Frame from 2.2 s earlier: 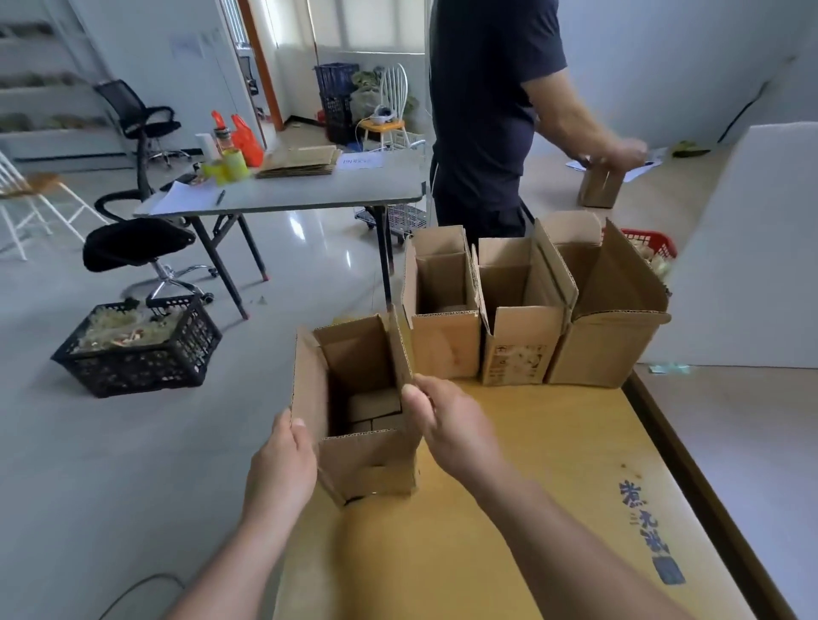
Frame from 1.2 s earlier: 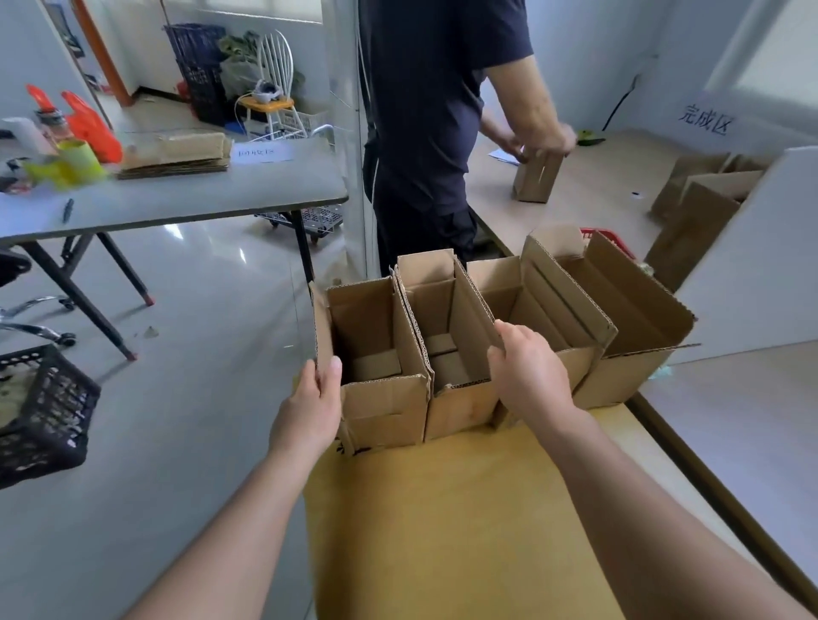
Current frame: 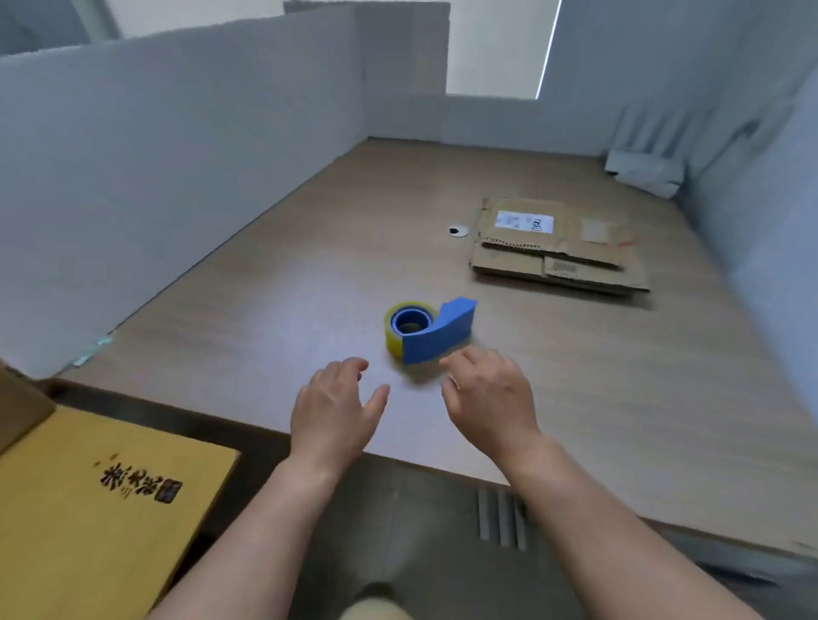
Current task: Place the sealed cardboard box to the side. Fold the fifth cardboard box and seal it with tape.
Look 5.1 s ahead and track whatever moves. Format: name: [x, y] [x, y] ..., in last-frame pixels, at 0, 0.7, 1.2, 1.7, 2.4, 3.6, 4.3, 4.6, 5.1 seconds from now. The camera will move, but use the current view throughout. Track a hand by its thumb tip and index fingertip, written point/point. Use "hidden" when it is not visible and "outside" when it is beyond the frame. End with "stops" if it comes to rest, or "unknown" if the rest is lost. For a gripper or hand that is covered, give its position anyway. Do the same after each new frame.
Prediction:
cardboard box with white shipping label: [550, 231] [550, 231] [553, 225] [562, 198] [610, 232] [588, 279] [580, 285] [580, 288] [590, 296]
left hand: [385, 376]/[363, 353] [512, 245]/[498, 226] [508, 243]/[489, 232] [522, 217]/[509, 183] [562, 204]/[559, 207] [543, 257]/[538, 256] [534, 262]/[514, 212] [544, 263]/[538, 239] [550, 259]/[540, 245]
right hand: [455, 374]/[454, 378] [593, 271]/[590, 279] [581, 260]/[615, 239] [604, 222]/[601, 235] [661, 252]/[691, 234] [634, 275]/[647, 234] [631, 225]/[625, 244] [624, 273]/[621, 252] [631, 272]/[630, 252]

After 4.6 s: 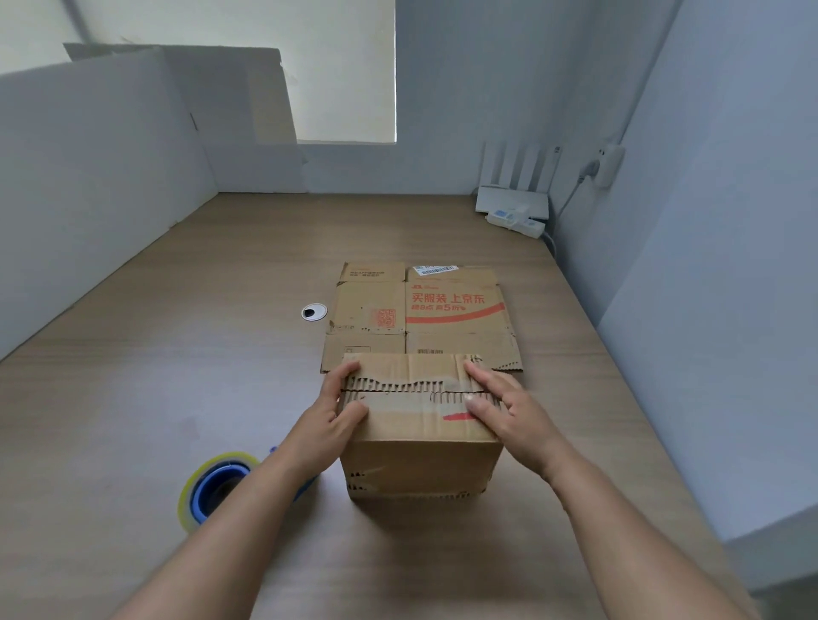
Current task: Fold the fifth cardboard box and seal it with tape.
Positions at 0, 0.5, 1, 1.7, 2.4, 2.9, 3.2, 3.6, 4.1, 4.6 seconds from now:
cardboard box with white shipping label: [418, 422] [430, 433] [434, 433] [428, 458] [412, 472] [407, 474] [408, 474] [414, 487] [420, 476] [420, 476]
blue tape dispenser with yellow tape roll: [233, 488] [233, 488] [233, 488] [233, 488] [233, 488] [249, 482] [254, 456] [378, 445] [381, 450] [385, 442]
left hand: [367, 398]/[361, 359] [375, 392]/[366, 367] [374, 390]/[365, 370] [375, 423]/[365, 394] [390, 460]/[375, 407] [292, 485]/[245, 484] [284, 446]/[257, 454] [406, 464]/[369, 437] [401, 468]/[370, 439] [408, 457]/[375, 431]
right hand: [466, 395]/[463, 361] [472, 394]/[472, 360] [474, 387]/[474, 359] [469, 405]/[465, 378] [453, 445]/[458, 405] [453, 445]/[458, 408] [453, 445]/[458, 408] [452, 445]/[456, 406] [452, 445]/[447, 399] [447, 421]/[448, 431]

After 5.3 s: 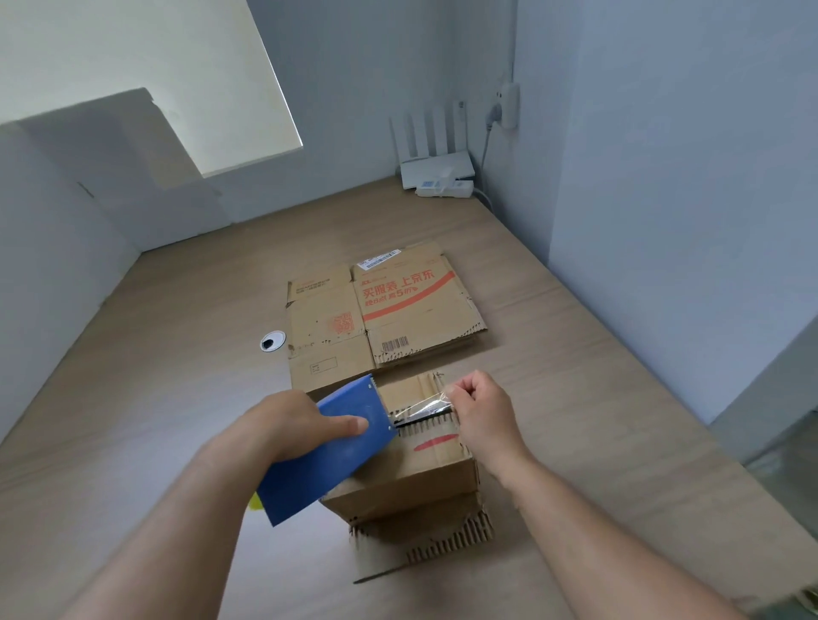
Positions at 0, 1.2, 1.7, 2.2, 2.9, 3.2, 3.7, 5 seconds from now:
cardboard box with white shipping label: [406, 468] [406, 468] [406, 468] [406, 468] [382, 463] [373, 462] [372, 469] [388, 462]
blue tape dispenser with yellow tape roll: [322, 451] [327, 434] [338, 422] [341, 424] [231, 466] [187, 504] [224, 464] [244, 491]
left hand: [364, 417]/[319, 433] [371, 408]/[334, 401] [381, 403]/[342, 394] [385, 404]/[347, 388] [273, 442]/[276, 458] [237, 483]/[226, 505] [255, 464]/[239, 466] [318, 426]/[318, 448]
right hand: [451, 384]/[448, 394] [459, 385]/[457, 398] [466, 397]/[463, 409] [477, 396]/[471, 419] [435, 386]/[451, 413] [433, 387]/[449, 415] [433, 388]/[442, 417] [422, 383]/[436, 415]

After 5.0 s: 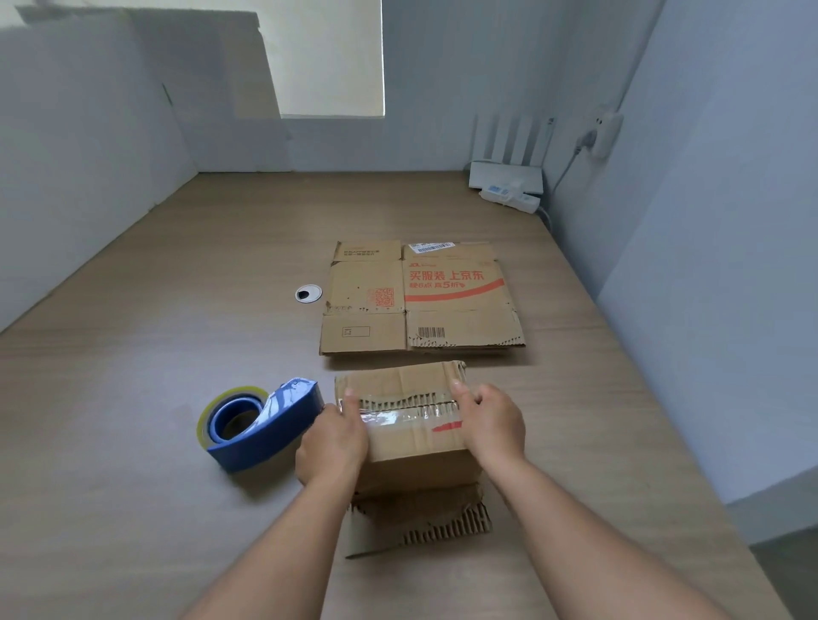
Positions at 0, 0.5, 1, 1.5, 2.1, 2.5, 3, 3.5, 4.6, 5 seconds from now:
cardboard box with white shipping label: [410, 442] [400, 451] [410, 438] [407, 422] [405, 419] [407, 426] stops
blue tape dispenser with yellow tape roll: [259, 424] [259, 424] [259, 424] [255, 425] [260, 414] [309, 417] [330, 450] [315, 456] [253, 503] [283, 496]
left hand: [348, 386]/[337, 409] [411, 507]/[346, 451] [418, 497]/[362, 404] [312, 433]/[288, 391] [293, 422]/[264, 429] [309, 436]/[306, 422] [318, 484]/[343, 437] [320, 460]/[334, 436] [314, 459]/[250, 476] [345, 454]/[292, 466]
right hand: [460, 377]/[466, 412] [385, 366]/[444, 338] [407, 469]/[403, 423] [415, 465]/[409, 405] [417, 472]/[405, 406] [404, 419]/[414, 375] [401, 411]/[395, 405] [407, 395]/[411, 411] [475, 442]/[480, 466] [498, 458]/[526, 462]

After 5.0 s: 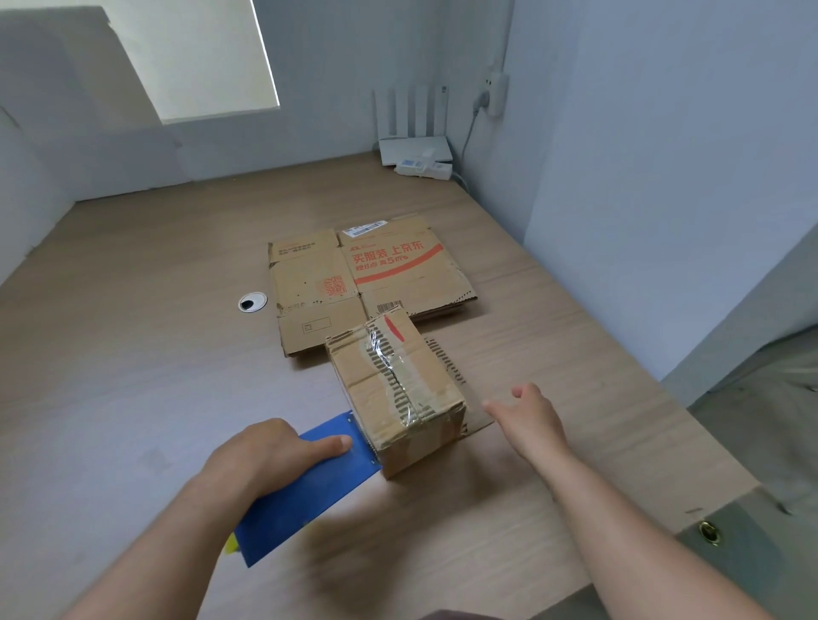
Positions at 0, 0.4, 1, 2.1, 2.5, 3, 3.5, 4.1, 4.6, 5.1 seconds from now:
cardboard box with white shipping label: [397, 389] [399, 391] [387, 393] [391, 385] [397, 388] [390, 386] [430, 385] [494, 391] [491, 378] [439, 387]
blue tape dispenser with yellow tape roll: [302, 488] [285, 498] [248, 481] [240, 498] stops
left hand: [348, 433]/[298, 462] [333, 439]/[279, 470] [275, 471]/[250, 485] [395, 424]/[363, 367] [368, 455]/[365, 378] [380, 429]/[361, 374] [391, 381]/[353, 346] [433, 387]/[394, 400] [443, 374]/[416, 397] [384, 385]/[388, 390]
right hand: [484, 396]/[507, 393] [449, 384]/[460, 402] [436, 383]/[442, 383] [415, 417]/[395, 354] [454, 395]/[397, 367] [453, 438]/[415, 381] [439, 378]/[442, 329] [514, 331]/[549, 327] [483, 360]/[475, 337] [427, 366]/[435, 341]

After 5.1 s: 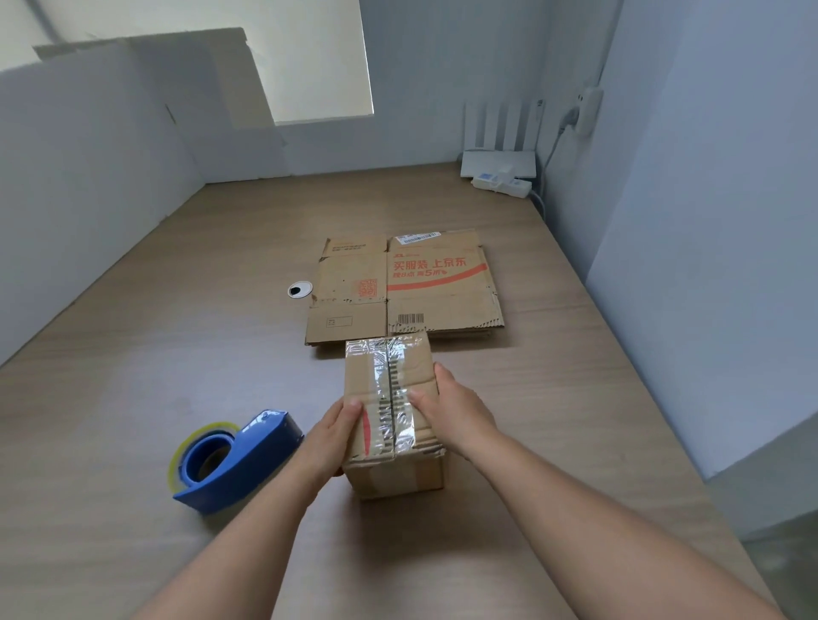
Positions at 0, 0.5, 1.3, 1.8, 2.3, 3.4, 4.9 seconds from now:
cardboard box with white shipping label: [392, 410] [367, 403] [357, 407] [347, 413] stops
blue tape dispenser with yellow tape roll: [234, 461] [234, 461] [302, 407] [333, 418] [313, 387] [318, 376] [304, 387]
left hand: [356, 394]/[368, 400] [335, 392]/[318, 367] [298, 420]/[286, 412] [329, 442]/[321, 419] [289, 456]/[308, 383] [312, 441]/[306, 364] [275, 440]/[297, 381]
right hand: [409, 386]/[432, 363] [393, 438]/[390, 390] [390, 436]/[388, 386] [369, 390]/[363, 354] [364, 366]/[342, 350] [348, 362]/[326, 342] [328, 378]/[324, 369]

